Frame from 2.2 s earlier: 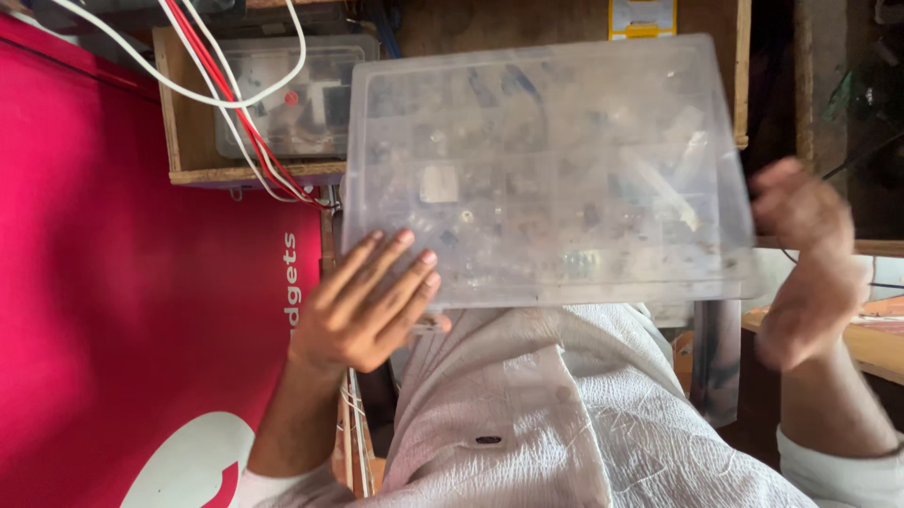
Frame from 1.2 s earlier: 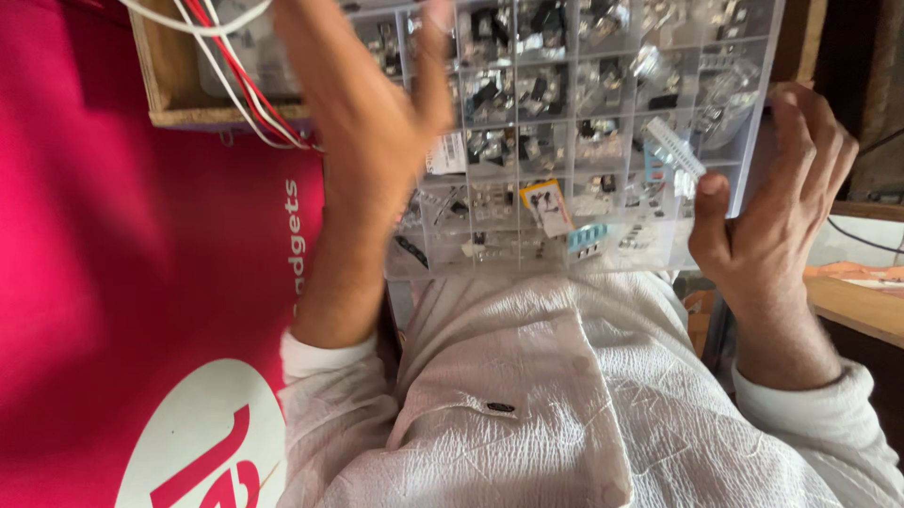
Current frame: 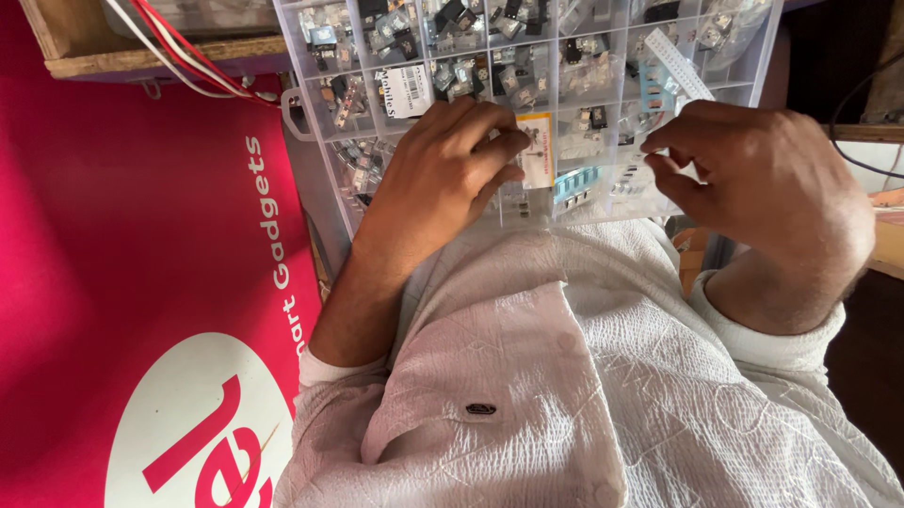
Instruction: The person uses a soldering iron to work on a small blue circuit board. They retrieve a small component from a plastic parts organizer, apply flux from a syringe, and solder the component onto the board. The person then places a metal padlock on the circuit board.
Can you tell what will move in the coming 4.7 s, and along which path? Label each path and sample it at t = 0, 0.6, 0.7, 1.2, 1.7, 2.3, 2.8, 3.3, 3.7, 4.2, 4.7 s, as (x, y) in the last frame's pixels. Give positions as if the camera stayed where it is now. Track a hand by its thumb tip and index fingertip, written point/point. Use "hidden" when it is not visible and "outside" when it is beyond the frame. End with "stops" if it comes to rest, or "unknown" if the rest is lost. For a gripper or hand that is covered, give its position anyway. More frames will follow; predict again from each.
small clear plastic component bag: hidden hidden hidden hidden (567, 191) (583, 167) (587, 157) (556, 141) (578, 141) (547, 100) (553, 99)
left hand: (515, 174)/(520, 141) (507, 149)/(498, 135) (509, 172)/(490, 152) (482, 197)/(497, 186) (550, 212)/(547, 184) (575, 197)/(593, 135) (579, 183)/(602, 121) (521, 118)/(539, 78) (545, 131)/(566, 130) (558, 132)/(561, 91) (557, 122)/(559, 73)
right hand: (654, 160)/(657, 150) (587, 216)/(614, 188) (596, 213)/(616, 194) (586, 206)/(603, 160) (599, 199)/(612, 180) (600, 171)/(616, 133) (598, 161)/(614, 150) (596, 174)/(606, 179) (582, 162)/(591, 153) (577, 153)/(585, 143) (573, 151)/(582, 141)

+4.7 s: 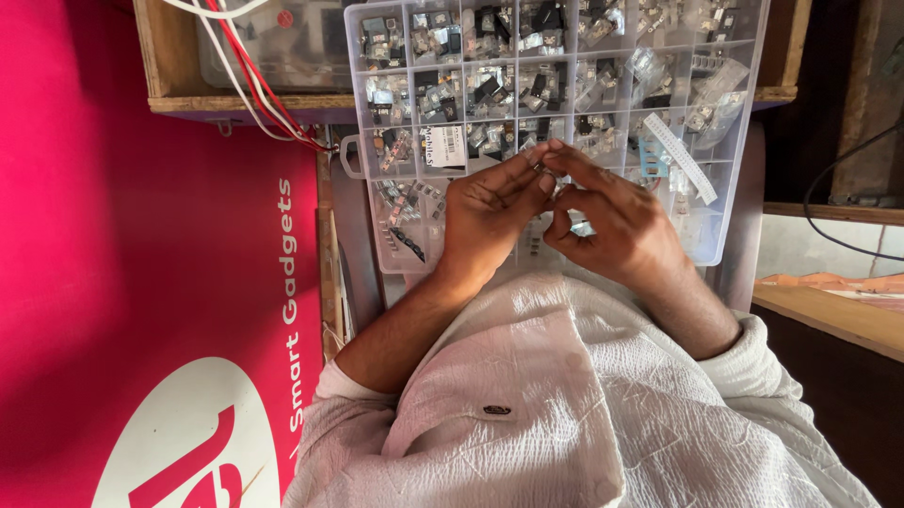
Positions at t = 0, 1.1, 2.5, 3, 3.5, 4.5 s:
large clear plastic parts organizer: (551, 130) (556, 135) (588, 89) (625, 26) outside outside
tiny silver component: (541, 167) (723, 177) hidden hidden hidden hidden
left hand: (545, 181)/(547, 142) outside (432, 247)/(346, 155) (435, 205)/(400, 137) (475, 129)/(424, 48) outside
right hand: (558, 206)/(565, 198) (802, 141)/(722, 117) unknown

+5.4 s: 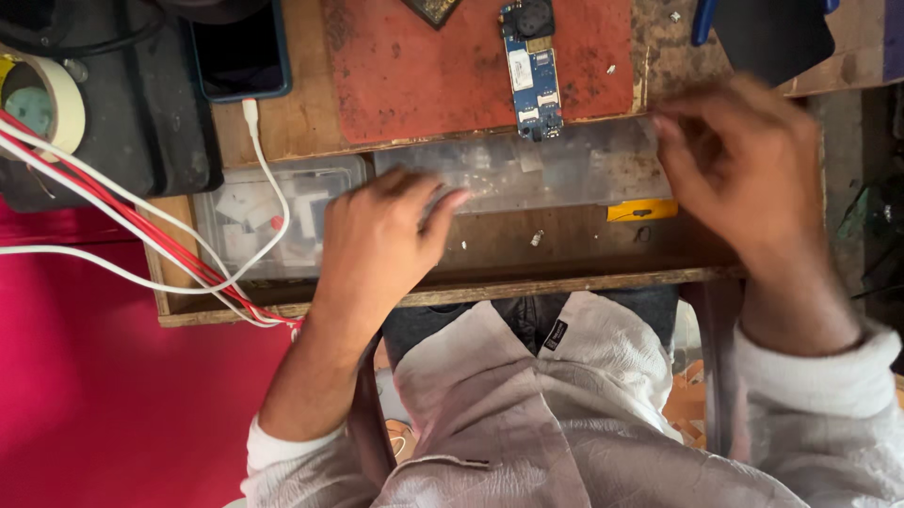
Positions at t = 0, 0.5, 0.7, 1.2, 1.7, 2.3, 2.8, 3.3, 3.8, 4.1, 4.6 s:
tiny silver component: (612, 69) (612, 69) (612, 69) (612, 69) (612, 69) (621, 62) (625, 54) (624, 54) (617, 57) (612, 56) (609, 55)
small blue circuit board: (531, 71) (531, 71) (549, 106) (563, 80) (575, 44) stops
metal tweezers: hidden hidden hidden hidden (521, 10) (546, 44) (546, 45) (556, 54) (558, 56) (563, 55) (551, 55)
left hand: (461, 196)/(438, 191) (583, 17)/outside (599, 29)/outside (616, 45)/outside (555, 29)/outside (573, 51)/(571, 34) (569, 50)/(568, 28) (577, 67)/(581, 43) (582, 71)/(579, 53) (581, 69)/(587, 58) (572, 65)/(571, 59)
right hand: (662, 130)/(670, 116) (706, 11)/outside unknown

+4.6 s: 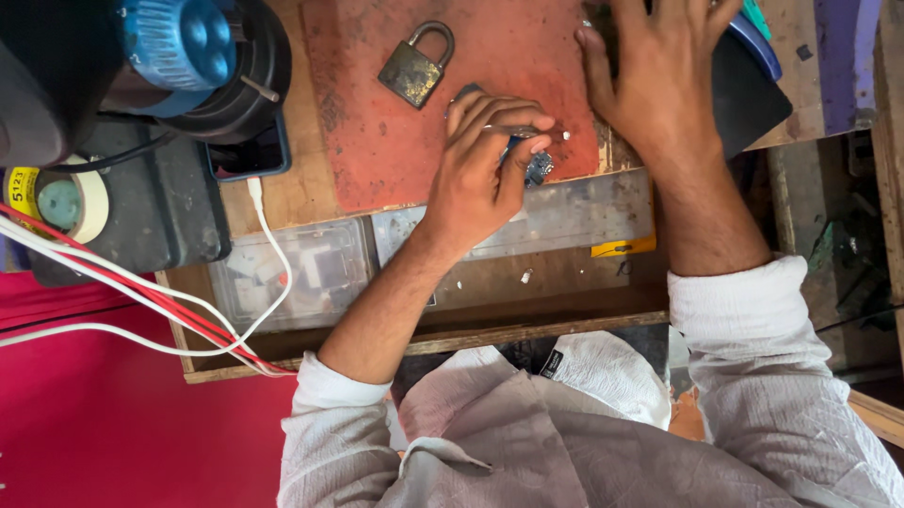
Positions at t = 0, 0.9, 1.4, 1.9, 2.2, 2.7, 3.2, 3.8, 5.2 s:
tiny silver component: (565, 135) (545, 110) (542, 110) (543, 111) (541, 113) (539, 113) (539, 113) (538, 113) (560, 115)
metal tweezers: (517, 131) (506, 124) (504, 125) (507, 127) (507, 127) (508, 127) (507, 127) (507, 128) (498, 120)
flux syringe with green plunger: (649, 52) (680, 121) (674, 126) (673, 130) (673, 132) (674, 131) (672, 131) (675, 131) (658, 10)
left hand: (537, 138)/(535, 134) (528, 123)/(522, 115) (526, 124)/(520, 120) (528, 124)/(517, 128) (527, 126)/(517, 131) (527, 124)/(523, 123) (526, 125)/(526, 114) stops
right hand: (605, 38)/outside (816, 96)/(710, 106) (812, 93)/(706, 111) (803, 93)/(703, 114) (803, 91)/(703, 113) (807, 94)/(704, 112) (796, 100)/(699, 112) (798, 94)/(699, 113) unknown

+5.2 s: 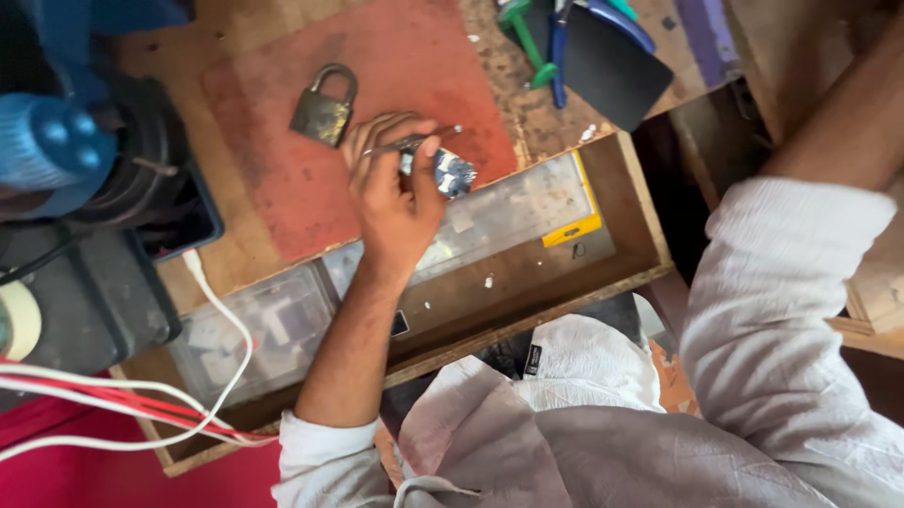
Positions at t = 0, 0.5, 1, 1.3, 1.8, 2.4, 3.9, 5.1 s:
tiny silver component: (458, 128) (467, 113) (491, 106) (482, 107) (479, 120) (477, 118) (466, 132) (464, 143)
metal tweezers: (408, 143) (400, 123) (424, 107) (419, 110) (416, 128) (415, 128) (412, 141) (426, 151)
black corded soldering iron: hidden hidden hidden (848, 119) (852, 161) (852, 167) (710, 167) (595, 175)
left hand: (431, 137)/(427, 129) (425, 119)/(420, 111) (450, 105)/(441, 103) (441, 110)/(437, 104) (443, 121)/(438, 112) (443, 122)/(435, 122) (438, 138)/(435, 129) (450, 148)/(445, 148)

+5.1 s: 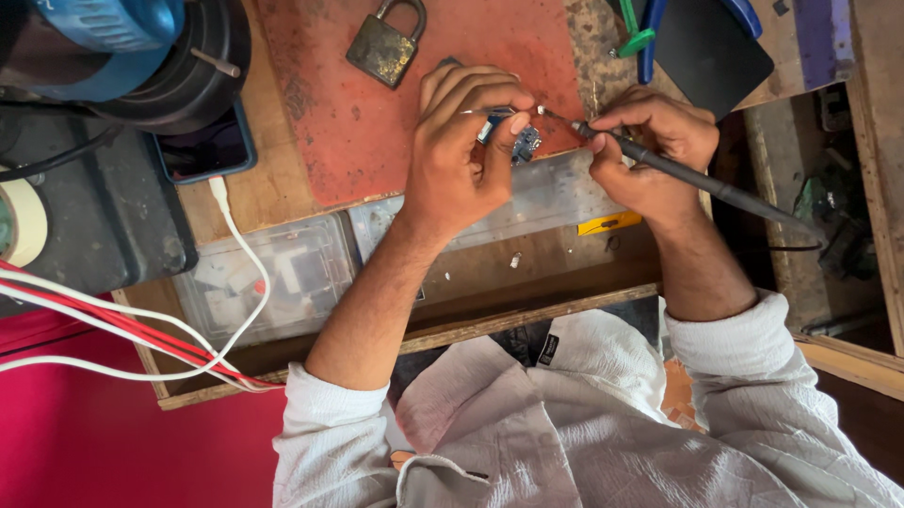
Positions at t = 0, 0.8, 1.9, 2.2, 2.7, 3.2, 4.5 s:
tiny silver component: (541, 109) (540, 109) (539, 108) (539, 108) (541, 108) (539, 111) (560, 110)
black corded soldering iron: (671, 168) (670, 168) (671, 168) (670, 167) (674, 157) (671, 159) (877, 202)
right hand: (594, 132)/(601, 121) (595, 132)/(601, 120) (594, 130)/(603, 119) (593, 129)/(599, 121) (596, 124)/(601, 119) (595, 124)/(599, 115) (878, 142)/(885, 142)

